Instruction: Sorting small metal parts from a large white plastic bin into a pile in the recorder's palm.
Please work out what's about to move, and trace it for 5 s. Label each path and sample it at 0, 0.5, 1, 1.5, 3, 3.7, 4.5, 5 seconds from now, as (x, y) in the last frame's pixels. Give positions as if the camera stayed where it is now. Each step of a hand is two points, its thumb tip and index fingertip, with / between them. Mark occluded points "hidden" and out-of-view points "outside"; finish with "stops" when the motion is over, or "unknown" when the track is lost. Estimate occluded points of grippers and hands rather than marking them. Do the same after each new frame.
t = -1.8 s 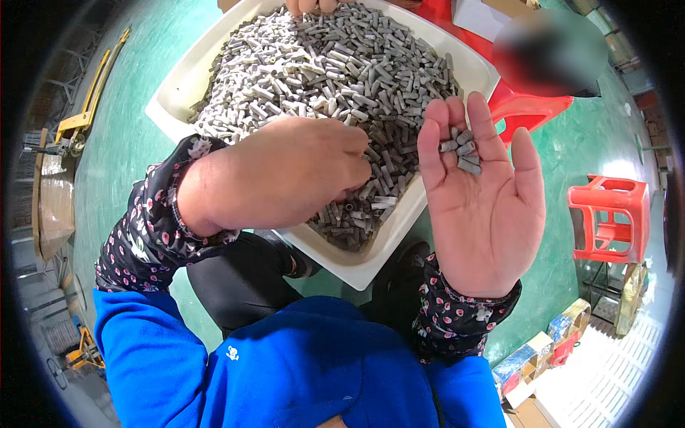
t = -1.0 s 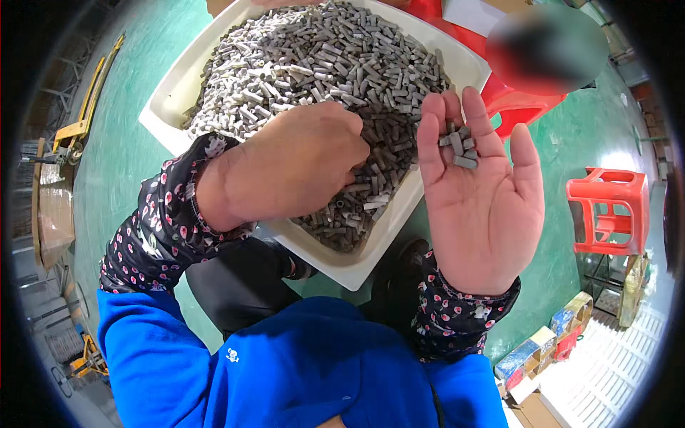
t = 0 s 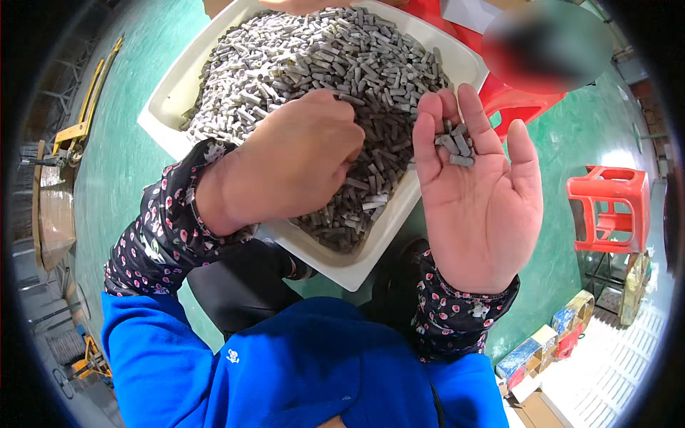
handful of small grey cylindrical parts: (421, 152) (415, 153) (455, 141) (457, 142) (411, 144) (379, 157) (405, 149) (422, 145)
left hand: (342, 165)/(349, 155) (391, 120)/(413, 106) (293, 192)/(312, 177) (251, 122)/(250, 111) (252, 116)/(252, 103) (347, 112)/(365, 98) (291, 172)/(309, 153) (296, 165)/(305, 156)

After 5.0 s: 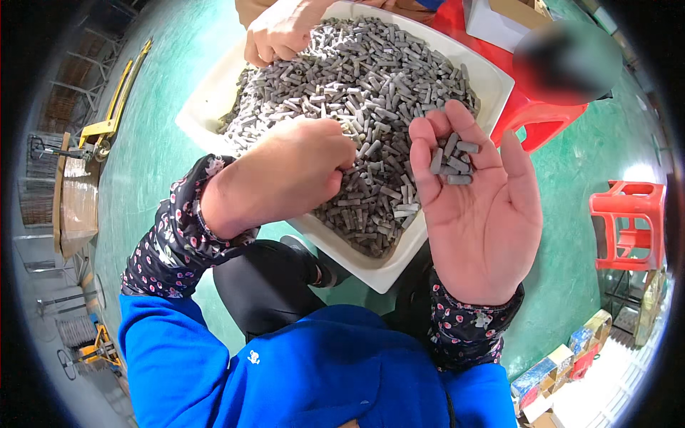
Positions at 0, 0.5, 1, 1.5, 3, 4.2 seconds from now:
handful of small grey cylindrical parts: (453, 159) (445, 159) (416, 168) (431, 162) (433, 161) (428, 163)
left hand: (333, 174)/(342, 166) (326, 151)/(334, 143) (377, 121)/(385, 107) (323, 175)/(319, 164) (319, 149)/(325, 141) (312, 171)/(326, 159)
right hand: (518, 142)/(458, 106) (508, 139)/(449, 105) (483, 131)/(411, 113) (493, 138)/(430, 111) (497, 136)/(432, 108) (485, 138)/(428, 114)

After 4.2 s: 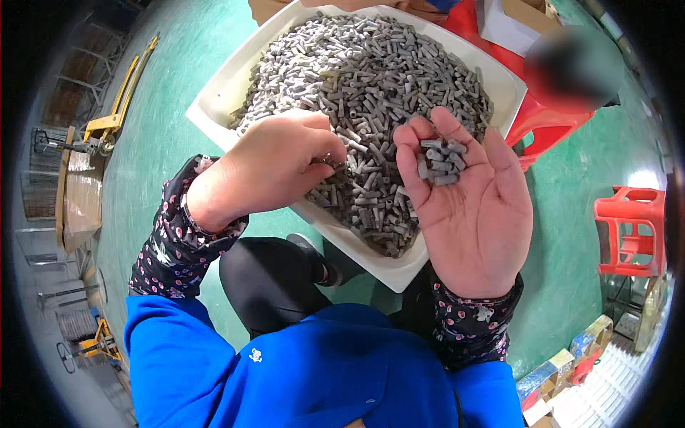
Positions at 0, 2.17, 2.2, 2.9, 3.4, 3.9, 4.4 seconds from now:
handful of small grey cylindrical parts: (442, 162) (447, 164) (447, 164) (444, 168) (421, 171) (454, 162) (450, 160)
small grey cylindrical part: hidden (311, 165) (311, 164) (361, 146) (417, 129) hidden hidden
left hand: (323, 167)/(337, 155) (304, 168)/(318, 160) (303, 168)/(318, 161) (318, 128)/(320, 128) (393, 129)/(399, 119) (352, 126)/(376, 119) (320, 134)/(343, 120)
right hand: (499, 138)/(444, 112) (504, 142)/(450, 118) (504, 142)/(450, 119) (503, 147)/(448, 121) (488, 138)/(425, 121) (508, 140)/(454, 114) (508, 140)/(452, 111)

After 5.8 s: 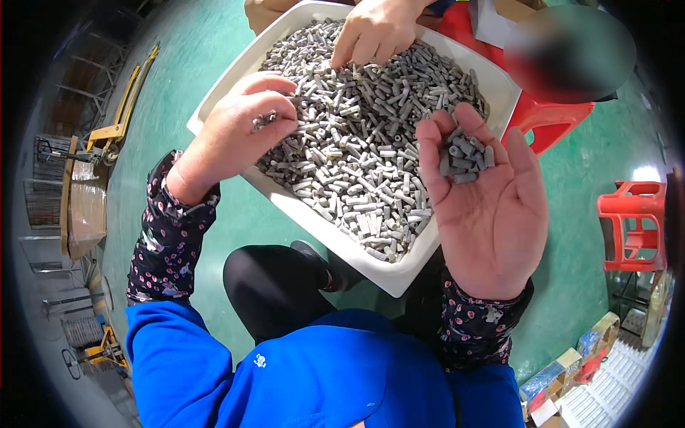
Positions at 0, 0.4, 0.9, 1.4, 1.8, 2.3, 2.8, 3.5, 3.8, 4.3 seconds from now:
handful of small grey cylindrical parts: (464, 156) (475, 154) (458, 163) (477, 155) (469, 159) (483, 159) (469, 161) (482, 161) stops
left hand: (291, 125)/(290, 116) (382, 160)/(393, 147) (422, 116)/(445, 96) (376, 155)/(374, 141) (385, 118)/(381, 108) (362, 160)/(376, 149) (386, 115)/(391, 100) (390, 157)/(382, 151) (375, 156)/(375, 149) (387, 153)/(387, 146)
right hand: (524, 139)/(471, 110) (535, 141)/(482, 108) (516, 142)/(465, 115) (529, 143)/(487, 110) (524, 144)/(479, 113) (533, 145)/(491, 114) (522, 144)/(475, 112) (538, 146)/(492, 113) (540, 148)/(494, 115) (541, 149)/(496, 118)

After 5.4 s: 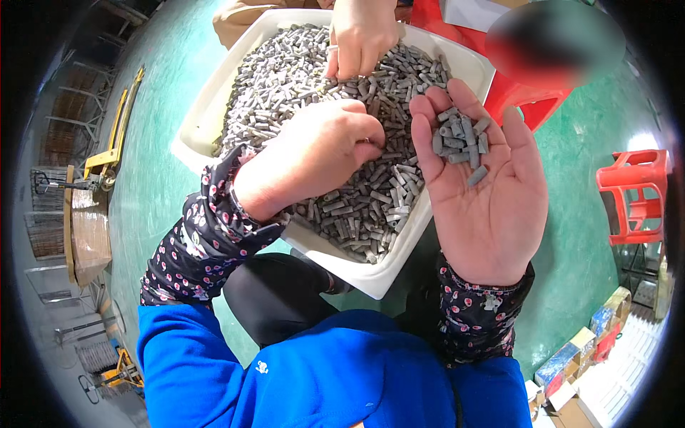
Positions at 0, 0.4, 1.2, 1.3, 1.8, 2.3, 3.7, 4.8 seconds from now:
handful of small grey cylindrical parts: (460, 140) (448, 144) (448, 148) (451, 148) (457, 148) (452, 145) (454, 144) (468, 140)
left hand: (368, 147)/(379, 135) (382, 92)/(399, 70) (346, 150)/(362, 134) (347, 147)/(361, 129) (349, 116)/(358, 106) (375, 110)/(373, 97) (362, 101)/(363, 89) (378, 140)/(377, 126)
right hand: (517, 117)/(460, 86) (506, 118)/(451, 86) (498, 122)/(453, 94) (500, 123)/(454, 94) (508, 123)/(459, 93) (506, 114)/(452, 94) (512, 118)/(459, 91) (524, 116)/(474, 83)

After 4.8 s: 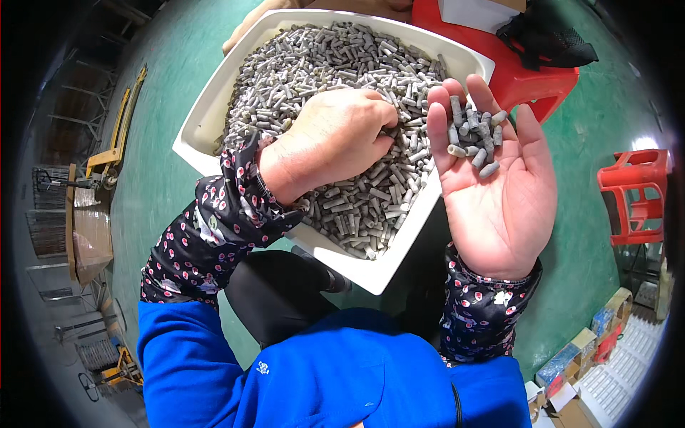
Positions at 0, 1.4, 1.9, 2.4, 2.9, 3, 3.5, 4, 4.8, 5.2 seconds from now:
handful of small grey cylindrical parts: (474, 135) (453, 152) (466, 137) (470, 137) (454, 143) (436, 154) (448, 144) (452, 139) (450, 142) (431, 148)
small grey cylindrical part: hidden hidden hidden hidden (391, 97) (435, 109) hidden hidden hidden hidden
small grey cylindrical part: hidden hidden hidden hidden hidden hidden hidden hidden (316, 148) (344, 111)
left hand: (387, 136)/(385, 123) (432, 103)/(458, 82) (324, 200)/(342, 187) (340, 170)/(346, 163) (376, 115)/(390, 93) (414, 120)/(434, 95) (314, 192)/(329, 176) (315, 186)/(318, 170) (311, 158)/(314, 152) (334, 127)/(340, 112)
right hand: (527, 113)/(479, 81) (506, 113)/(458, 87) (515, 111)/(464, 85) (519, 111)/(468, 84) (505, 117)/(455, 88) (491, 118)/(451, 88) (494, 117)/(446, 94) (501, 111)/(451, 87) (502, 111)/(447, 85) (485, 113)/(429, 95)

